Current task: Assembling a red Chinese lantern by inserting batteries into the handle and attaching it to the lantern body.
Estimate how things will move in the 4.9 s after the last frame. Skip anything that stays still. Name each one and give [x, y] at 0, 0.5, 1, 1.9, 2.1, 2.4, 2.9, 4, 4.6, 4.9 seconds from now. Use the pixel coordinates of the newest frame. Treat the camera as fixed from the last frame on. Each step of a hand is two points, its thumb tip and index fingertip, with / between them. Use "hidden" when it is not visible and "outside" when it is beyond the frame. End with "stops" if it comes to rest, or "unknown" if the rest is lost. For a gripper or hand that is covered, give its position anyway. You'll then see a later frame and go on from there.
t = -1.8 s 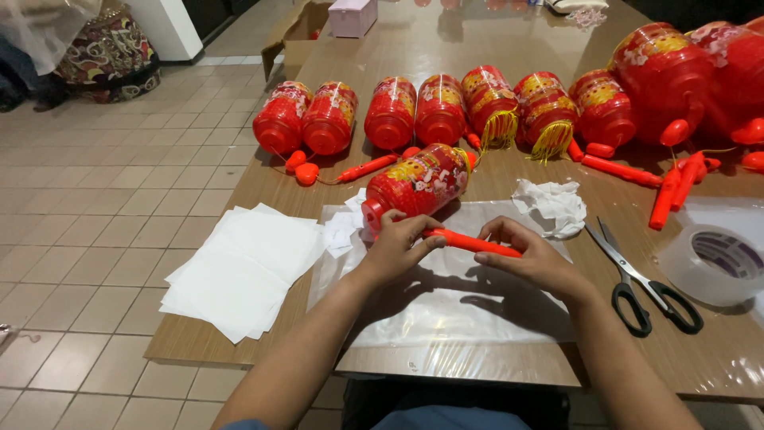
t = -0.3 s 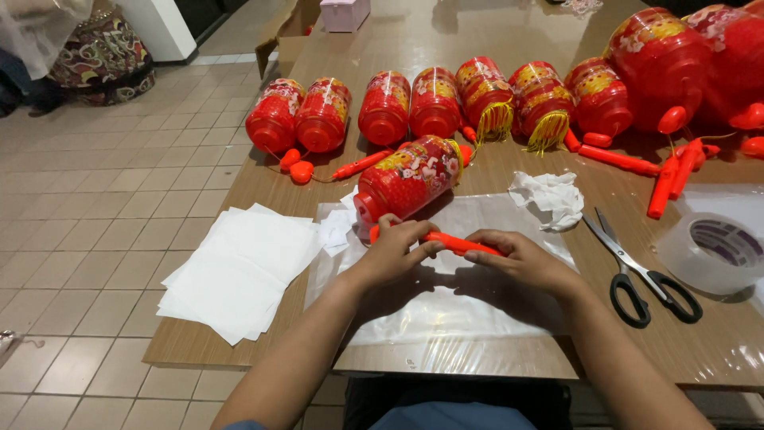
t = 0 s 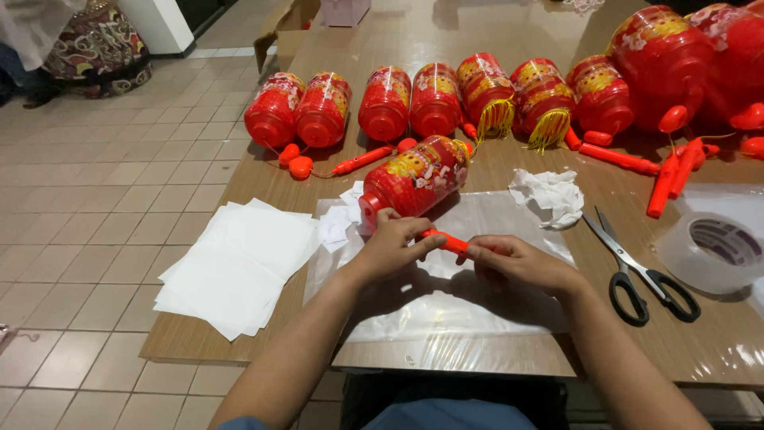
red handle tube: [460, 247] [461, 233] [484, 222] [456, 240] [456, 241] [456, 241] [463, 244] stops
red handle cap: [427, 234] [437, 217] [464, 202] [433, 228] [432, 231] hidden hidden hidden hidden hidden
left hand: [444, 238]/[436, 245] [418, 203]/[418, 197] [389, 187]/[397, 181] [443, 237]/[441, 219] [444, 241]/[441, 226] [445, 243]/[435, 232] [441, 232]/[426, 241] [440, 235]/[430, 242] [438, 231]/[425, 248] [438, 230]/[424, 248]
right hand: [467, 250]/[453, 259] [469, 240]/[455, 238] [485, 219]/[477, 224] [462, 245]/[443, 236] [458, 246]/[440, 235] [457, 248]/[440, 234] [454, 256]/[448, 232] stops

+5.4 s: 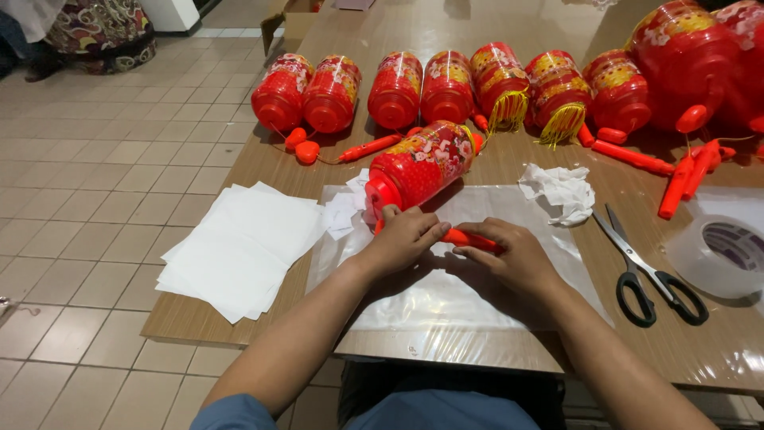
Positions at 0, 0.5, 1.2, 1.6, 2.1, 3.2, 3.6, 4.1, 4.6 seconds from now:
red handle tube: [470, 239] [470, 240] [474, 239] [478, 234] [471, 236] [456, 224] [463, 227] stops
left hand: [448, 226]/[433, 238] [446, 222]/[432, 242] [449, 221]/[440, 234] [455, 236]/[455, 216] [451, 227]/[434, 227] [443, 203]/[423, 225] [444, 203]/[424, 229] [453, 217]/[435, 223] [445, 217]/[438, 211]
right hand: [459, 249]/[457, 226] [459, 249]/[458, 226] [457, 249]/[458, 227] [463, 247]/[463, 221] [470, 249]/[461, 229] [450, 236]/[455, 223] [459, 240]/[469, 228] [459, 226]/[458, 222] [465, 240]/[458, 215]

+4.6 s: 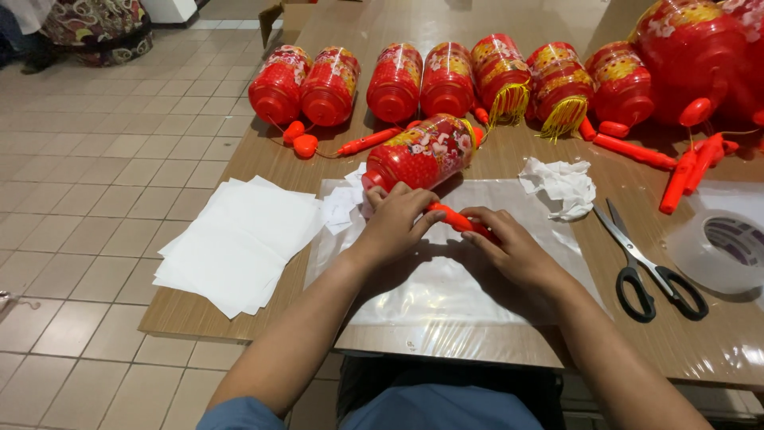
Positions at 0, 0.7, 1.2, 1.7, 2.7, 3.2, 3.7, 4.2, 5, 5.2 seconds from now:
red handle tube: [462, 222] [489, 209] [472, 211] [485, 206] [474, 213] [501, 193] [484, 215] [482, 223] stops
red handle cap: [432, 208] [423, 202] [437, 250] stops
blue and white battery: hidden hidden hidden [455, 218] [438, 212] [438, 215] [431, 209] [440, 220] [427, 200] [430, 196]
blue and white battery: hidden hidden hidden hidden [436, 229] [448, 225] [446, 215] [459, 239] [506, 152] [500, 154]
left hand: [444, 212]/[438, 206] [433, 205]/[422, 204] [426, 180]/[455, 191] [438, 191]/[466, 216] [448, 211]/[458, 221] [449, 215]/[455, 222] [445, 219]/[448, 216] [455, 234]/[456, 227] [428, 197]/[433, 193] [433, 202]/[431, 192]
right hand: [465, 234]/[458, 210] [481, 221]/[484, 198] [488, 217]/[480, 201] [490, 217]/[485, 201] [485, 217]/[474, 207] [505, 206]/[502, 186] [479, 226]/[489, 211] [456, 254]/[452, 233] [495, 159]/[505, 152] [492, 163]/[499, 156]

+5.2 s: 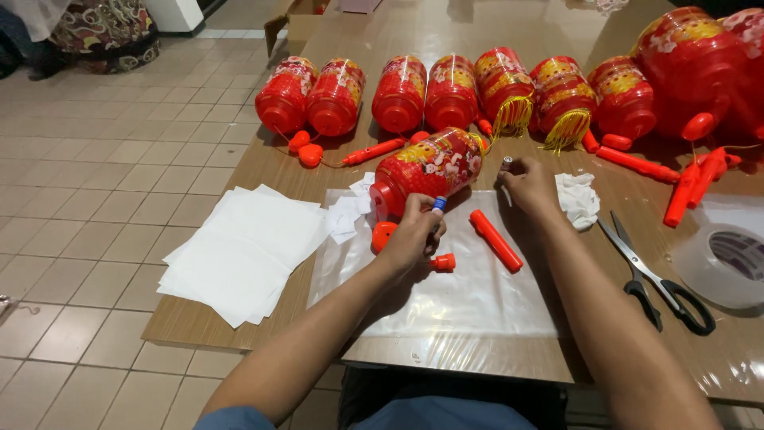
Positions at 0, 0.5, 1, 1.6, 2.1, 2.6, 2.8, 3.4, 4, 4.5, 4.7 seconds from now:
red handle tube: [495, 240] [495, 240] [495, 240] [495, 240] [495, 240] [495, 240] [490, 236] [482, 224] stops
red handle cap: [443, 263] [443, 263] [443, 263] [443, 263] [443, 263] [443, 263] [444, 262] [439, 225] stops
blue and white battery: [437, 208] [441, 207] [452, 236] [539, 151] [519, 173] stops
left hand: [439, 214]/[437, 204] [448, 213]/[446, 198] [466, 239]/[454, 231] [454, 229]/[452, 219] [455, 232]/[453, 221] [454, 258]/[454, 239] [445, 278]/[448, 251] [439, 236]/[443, 217] stops
right hand: [497, 175]/[504, 168] [500, 172]/[516, 156] [462, 245]/[453, 234] [519, 157]/[529, 151] [514, 177]/[519, 166] [508, 182]/[524, 163] [477, 243]/[497, 225] [478, 243]/[471, 219] [471, 244]/[468, 221] stops

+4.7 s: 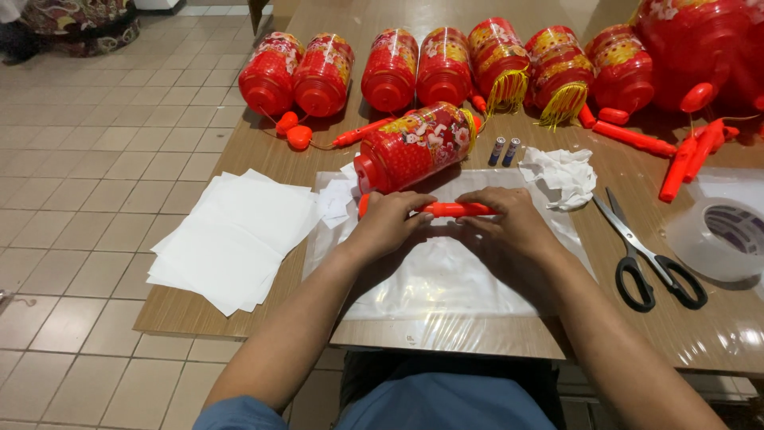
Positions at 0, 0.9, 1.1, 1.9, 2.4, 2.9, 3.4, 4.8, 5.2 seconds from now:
red handle tube: [463, 209] [459, 216] [467, 216] [471, 210] [473, 208] [477, 205] [480, 214] [452, 171] [462, 170]
crumpled white tissue: [560, 176] [560, 176] [560, 176] [560, 176] [560, 176] [560, 176] [560, 176] [560, 162] [478, 168]
left hand: [431, 215]/[437, 200] [435, 219]/[439, 203] [438, 219]/[443, 203] [438, 213]/[441, 196] [436, 209]/[438, 194] [434, 206]/[435, 194] [434, 214]/[436, 200] [440, 202]/[438, 190] [450, 208]/[444, 190]
right hand: [462, 221]/[459, 201] [471, 223]/[465, 219] [473, 212]/[466, 207] [484, 202]/[482, 217] [478, 210]/[480, 205] [479, 214]/[479, 204] [483, 215]/[483, 224] [577, 164]/[585, 154] [499, 163]/[498, 141]

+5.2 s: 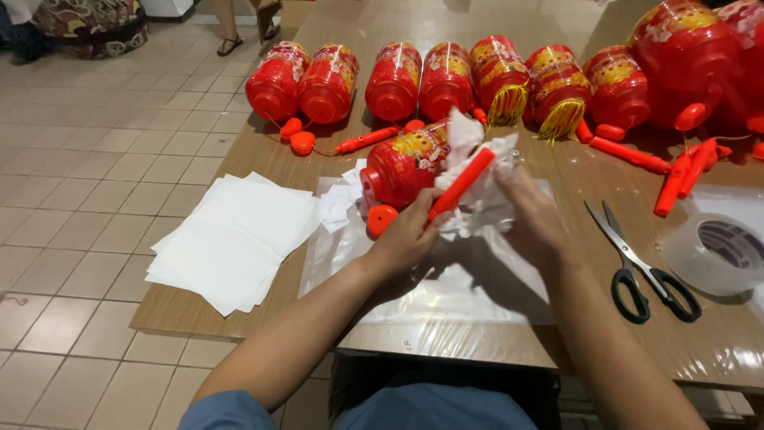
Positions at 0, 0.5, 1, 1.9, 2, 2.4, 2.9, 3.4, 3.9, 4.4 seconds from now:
red handle tube: [464, 180] [474, 229] [483, 198] [475, 192] [478, 200] [477, 191] [483, 179] [435, 195] [465, 230] [465, 225]
red handle cap: [432, 216] [441, 221] [449, 226] [442, 224] hidden hidden hidden hidden hidden hidden
crumpled white tissue: [480, 179] [500, 215] [536, 221] [494, 231] [476, 235] [451, 229] [471, 232] [444, 252] [478, 210] [494, 212]
left hand: [451, 218]/[446, 200] [473, 242]/[477, 228] [461, 231]/[460, 228] [459, 227]/[457, 218] [460, 237]/[461, 218] [460, 252]/[452, 219] [465, 236]/[461, 205] [448, 202]/[443, 199] [462, 237]/[473, 227] [470, 234]/[477, 224]
right hand: [500, 176]/[499, 155] [532, 152]/[521, 206] [562, 162]/[551, 183] [502, 189]/[492, 190] [514, 184]/[481, 183] [448, 220]/[444, 203] [449, 209]/[449, 220] [437, 227]/[445, 251] [484, 183]/[458, 203] [497, 191]/[485, 195]

